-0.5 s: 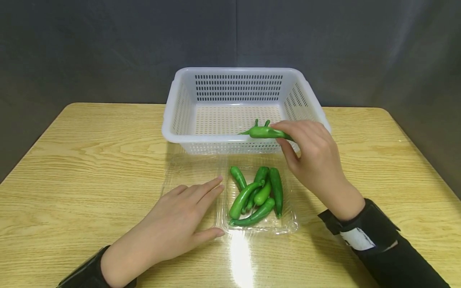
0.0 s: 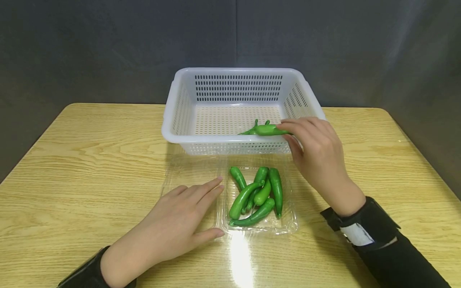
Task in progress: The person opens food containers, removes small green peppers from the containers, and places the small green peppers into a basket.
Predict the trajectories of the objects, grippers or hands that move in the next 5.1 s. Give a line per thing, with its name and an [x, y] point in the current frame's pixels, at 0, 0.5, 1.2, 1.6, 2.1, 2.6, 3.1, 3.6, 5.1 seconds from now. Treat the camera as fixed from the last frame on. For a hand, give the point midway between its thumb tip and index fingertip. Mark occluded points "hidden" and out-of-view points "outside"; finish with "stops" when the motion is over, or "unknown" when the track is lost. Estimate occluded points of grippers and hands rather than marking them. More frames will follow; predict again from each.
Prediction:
right hand: [280, 131] [287, 129] [288, 130] [288, 129] [288, 128] [277, 136] [262, 151] [252, 165] [241, 192]

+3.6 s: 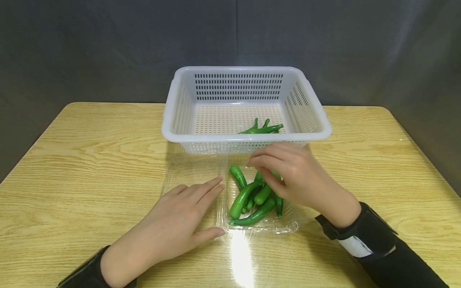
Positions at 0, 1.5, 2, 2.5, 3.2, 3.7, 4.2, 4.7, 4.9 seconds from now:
small green pepper: [243, 196] [243, 196] [243, 196] [243, 196] [244, 193] [245, 189] [246, 185] [247, 179] [247, 176]
right hand: [253, 164] [242, 191] [242, 193] [244, 193] [246, 190] [248, 186] [251, 182] [253, 175] [252, 173]

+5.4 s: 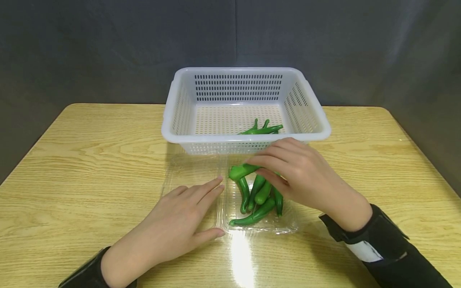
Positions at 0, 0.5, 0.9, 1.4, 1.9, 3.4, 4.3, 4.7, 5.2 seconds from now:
small green pepper: [247, 169] [249, 160] [254, 149] [259, 142] [268, 134] [279, 127] [281, 129] [285, 128] [285, 128]
right hand: [252, 165] [255, 157] [260, 147] [266, 140] [275, 133] [284, 128] stops

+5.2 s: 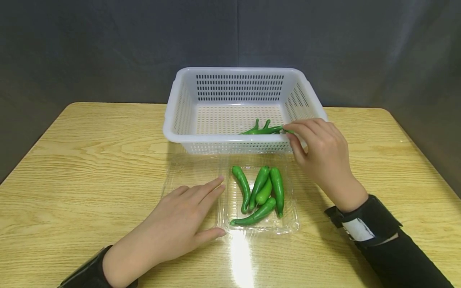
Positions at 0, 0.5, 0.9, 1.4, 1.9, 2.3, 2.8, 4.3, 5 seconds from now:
right hand: [285, 131] [278, 137] [268, 150] [258, 164] [254, 177] [251, 183] [252, 193] [256, 201] [256, 198]

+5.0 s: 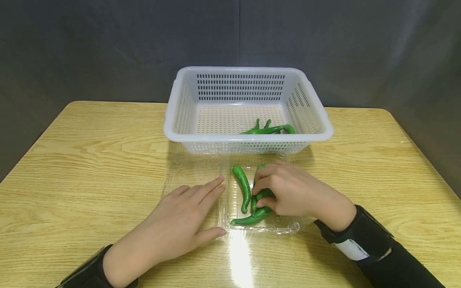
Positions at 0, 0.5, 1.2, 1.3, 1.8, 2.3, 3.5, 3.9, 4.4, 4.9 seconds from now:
small green pepper: [264, 194] [262, 192] [259, 189] [259, 188] [255, 188] [250, 188] [248, 176] [245, 165] [244, 154] [250, 147]
right hand: [256, 198] [254, 198] [250, 192] [249, 192] [245, 190] [241, 192] [244, 179] [246, 174] [249, 168] [254, 160]

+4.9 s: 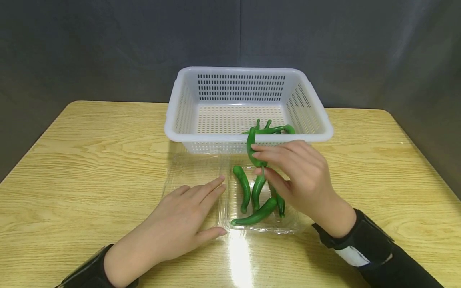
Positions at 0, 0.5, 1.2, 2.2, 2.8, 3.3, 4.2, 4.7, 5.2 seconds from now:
small green pepper: [251, 147] [258, 139] [268, 133] [287, 125] [294, 122] [295, 123] [285, 131] stops
right hand: [254, 160] [260, 152] [269, 143] [284, 130] [288, 128] [291, 128] [291, 128] [296, 126] [291, 129]

